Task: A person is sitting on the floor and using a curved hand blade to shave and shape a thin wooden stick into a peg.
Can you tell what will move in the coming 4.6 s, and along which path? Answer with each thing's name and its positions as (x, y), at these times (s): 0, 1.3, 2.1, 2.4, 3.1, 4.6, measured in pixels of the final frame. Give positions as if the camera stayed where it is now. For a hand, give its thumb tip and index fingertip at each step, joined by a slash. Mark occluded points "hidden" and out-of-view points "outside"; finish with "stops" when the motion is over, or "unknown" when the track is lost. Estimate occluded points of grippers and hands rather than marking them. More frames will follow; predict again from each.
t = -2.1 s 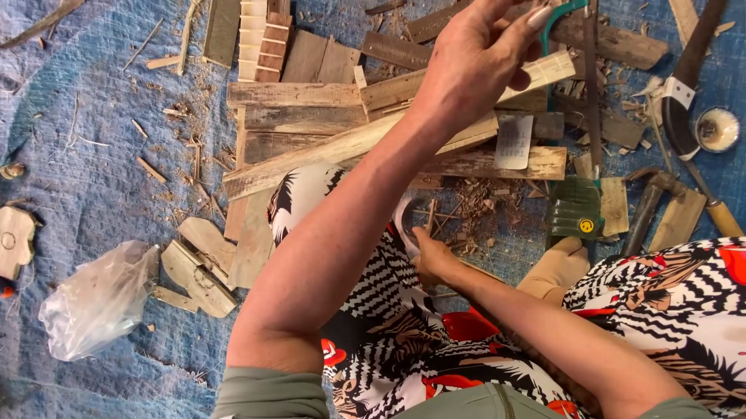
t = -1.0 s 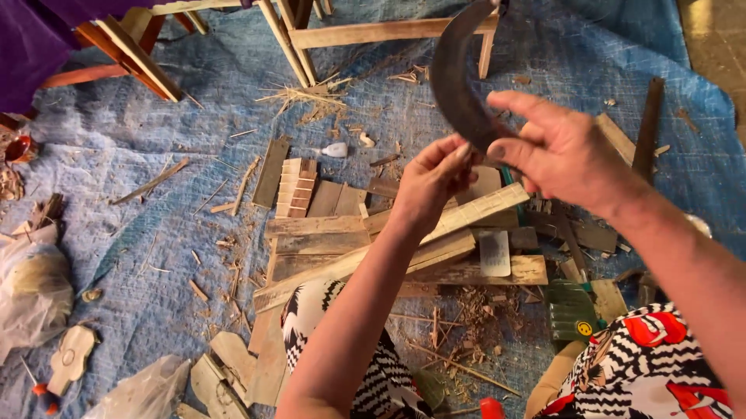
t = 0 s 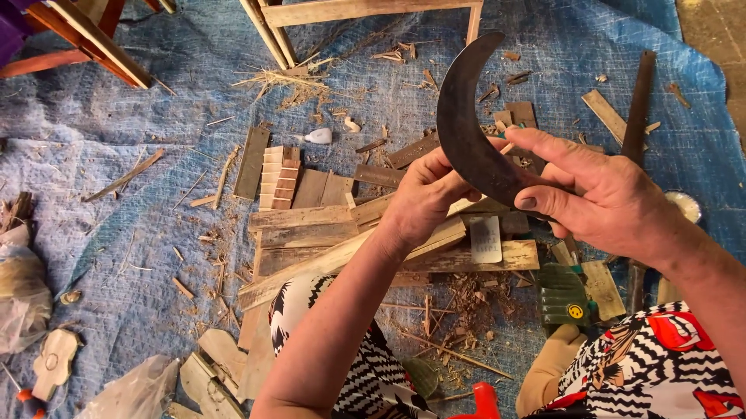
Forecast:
curved billhook knife with wooden handle: (525, 196) (547, 234) stops
thin wooden stick (peg): (502, 151) (472, 120) (474, 111) (473, 111) hidden hidden
left hand: (480, 167)/(494, 152) (463, 128)/(471, 120) (462, 127)/(465, 107) (461, 129)/(465, 109) (467, 129)/(473, 125) (468, 130)/(475, 129)
right hand: (530, 209)/(514, 137) (489, 160)/(478, 117) (487, 148)/(475, 108) (483, 150)/(474, 109) (488, 140)/(483, 123) (489, 136)/(487, 129)

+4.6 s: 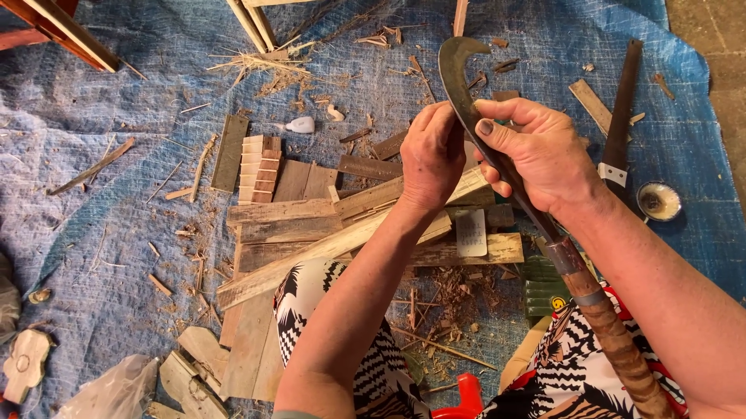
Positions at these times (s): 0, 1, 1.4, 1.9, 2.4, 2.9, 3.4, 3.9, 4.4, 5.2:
curved billhook knife with wooden handle: (536, 215) (540, 221) (566, 206) (564, 220) (544, 233) (534, 249) stops
thin wooden stick (peg): hidden hidden (468, 113) (459, 108) (464, 112) (471, 121) (473, 122) (477, 122) stops
left hand: (458, 115)/(465, 114) (455, 117)/(463, 99) (460, 102)/(474, 99) (445, 101)/(447, 84) (451, 100)/(457, 87) (462, 108)/(468, 93) (463, 109)/(470, 97) (469, 116)/(474, 100) (472, 115)/(482, 108) (472, 110)/(487, 106)
right hand: (480, 120)/(477, 113) (485, 128)/(473, 94) (523, 94)/(499, 89) (519, 109)/(491, 96) (496, 139)/(470, 109) (471, 176)/(463, 125) (474, 172)/(468, 127) (476, 172)/(479, 131) (476, 171)/(482, 134) (475, 176)/(487, 97)

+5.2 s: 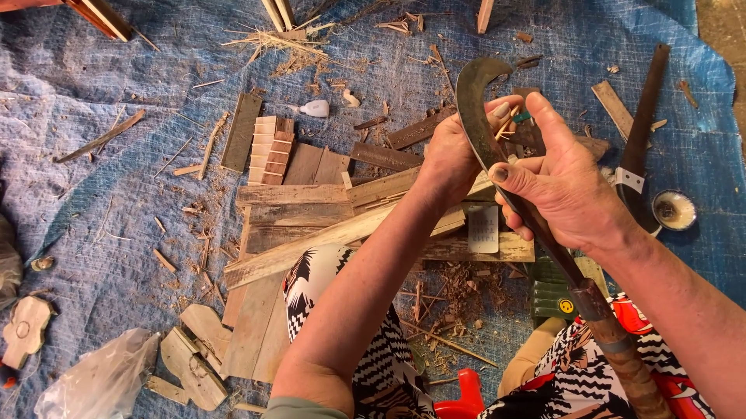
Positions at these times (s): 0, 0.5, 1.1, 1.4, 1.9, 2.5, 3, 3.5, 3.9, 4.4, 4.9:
curved billhook knife with wooden handle: (559, 251) (562, 250) (567, 250) (568, 250) (574, 249) (578, 252) (576, 254) (575, 253) (577, 252) (589, 247) (616, 249)
thin wooden stick (peg): (507, 123) (511, 123) (520, 116) (521, 117) (529, 118) (529, 116) (529, 114) (535, 115) (536, 117) (542, 123) (529, 122)
left hand: (501, 108)/(516, 105) (500, 117)/(511, 111) (497, 117)/(514, 107) (496, 116)/(516, 109) (505, 130)/(524, 118) (508, 136)/(524, 118) (503, 128)/(524, 117) (506, 130)/(526, 119) (509, 132)/(529, 119) (510, 141)/(520, 141) (502, 136)/(523, 124)
right hand: (505, 175)/(520, 96) (510, 169)/(523, 100) (518, 166)/(537, 93) (519, 169)/(535, 92) (531, 164)/(539, 88) (533, 164)/(543, 88) (523, 173)/(547, 81) (522, 172)/(553, 78) (526, 171)/(556, 84) (537, 160)/(550, 100) (582, 138)/(566, 97)

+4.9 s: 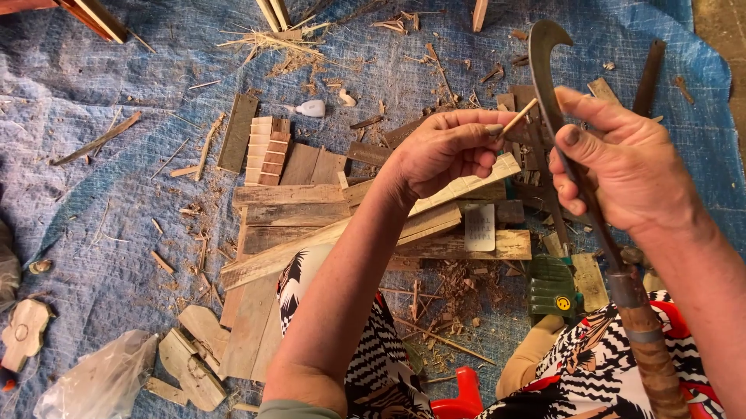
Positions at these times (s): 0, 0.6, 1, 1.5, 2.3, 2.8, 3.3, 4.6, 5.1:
curved billhook knife with wooden handle: (607, 242) (593, 241) (576, 250) (607, 243) (615, 251) (585, 247) (585, 247) (581, 246) (579, 246)
thin wooden stick (peg): (518, 118) (511, 129) (519, 114) (519, 105) (516, 105) (484, 94) (499, 104) (530, 101) (529, 101)
left hand: (491, 132)/(512, 120) (488, 138)/(510, 121) (490, 135)/(501, 132) (496, 123)/(516, 109) (514, 130)/(524, 96) (492, 109)/(485, 77) (507, 117)/(507, 101) (503, 117)/(509, 117) (502, 123)/(508, 117)
right hand: (569, 132)/(553, 91) (547, 150)/(541, 97) (521, 167)/(531, 93) (576, 124)/(548, 107) (594, 116)/(545, 111) (551, 137)/(523, 111) (550, 136)/(519, 108) (526, 158)/(549, 86) (524, 159)/(550, 85)

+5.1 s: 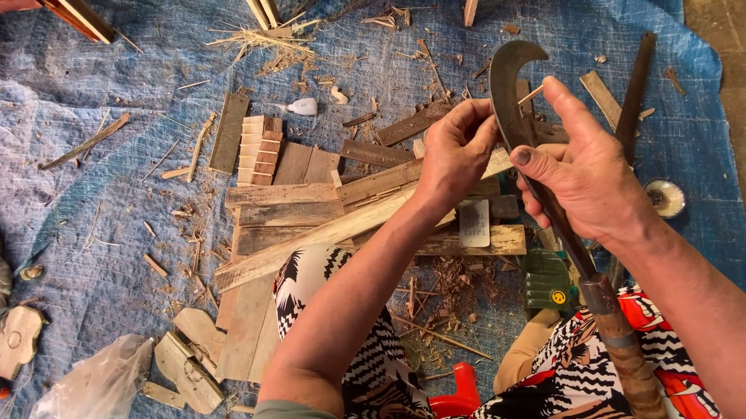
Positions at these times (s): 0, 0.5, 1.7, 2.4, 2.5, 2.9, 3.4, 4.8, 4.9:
curved billhook knife with wooden handle: (576, 243) (577, 244) (575, 247) (579, 250) (583, 252) (607, 264) (619, 268) (609, 268) (607, 266)
thin wooden stick (peg): (526, 98) (526, 99) (516, 108) (503, 124) (464, 118) hidden hidden hidden hidden
left hand: (499, 120)/(505, 114) (498, 121)/(504, 115) (498, 115)/(500, 110) (489, 125)/(495, 127) (447, 114)/(452, 116) (350, 174)/(349, 181) (334, 197)/(337, 199) (372, 189)/(373, 198) (375, 189)/(374, 198)
right hand: (521, 156)/(547, 81) (527, 154)/(541, 83) (525, 159)/(524, 98) (531, 154)/(517, 104) (535, 154)/(525, 105) (568, 171)/(568, 125) (576, 180)/(584, 133) (561, 191)/(567, 141) (560, 191)/(565, 142)

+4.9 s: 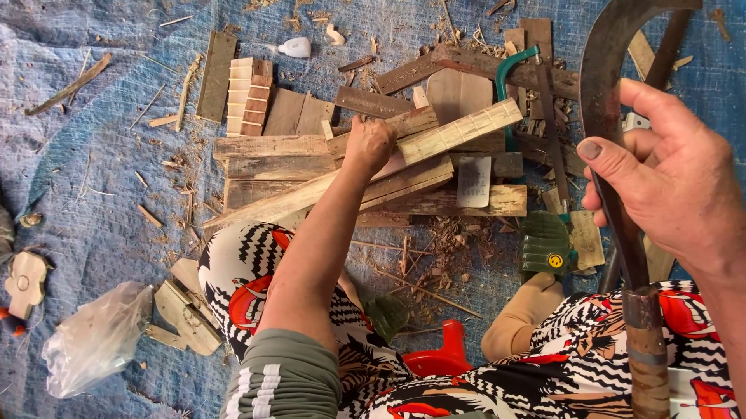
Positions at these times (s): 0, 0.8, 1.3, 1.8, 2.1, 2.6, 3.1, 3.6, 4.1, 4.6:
curved billhook knife with wooden handle: (628, 247) (644, 252) (648, 248) (646, 250) (684, 308) (590, 278) (594, 271) (601, 281) (602, 285) (600, 277)
thin wooden stick (peg): hidden hidden hidden hidden (472, 49) (520, 85) (527, 85) (537, 79) stops
left hand: (383, 138)/(382, 148) (392, 135)/(392, 140) (390, 127)/(387, 130) (418, 84)/(419, 88) (468, 51)/(473, 58) (504, 95)/(515, 100) (513, 101)/(523, 92) (523, 96)/(530, 77) (527, 91)/(534, 76) (534, 94)/(535, 76)
right hand: (586, 154)/(603, 90) (602, 157)/(625, 91) (610, 150)/(648, 89) (616, 143)/(632, 87) outside/(649, 72) (592, 112)/(541, 84) (588, 122)/(534, 76) (595, 128)/(546, 76) (598, 130)/(549, 70) (598, 124)/(558, 76)

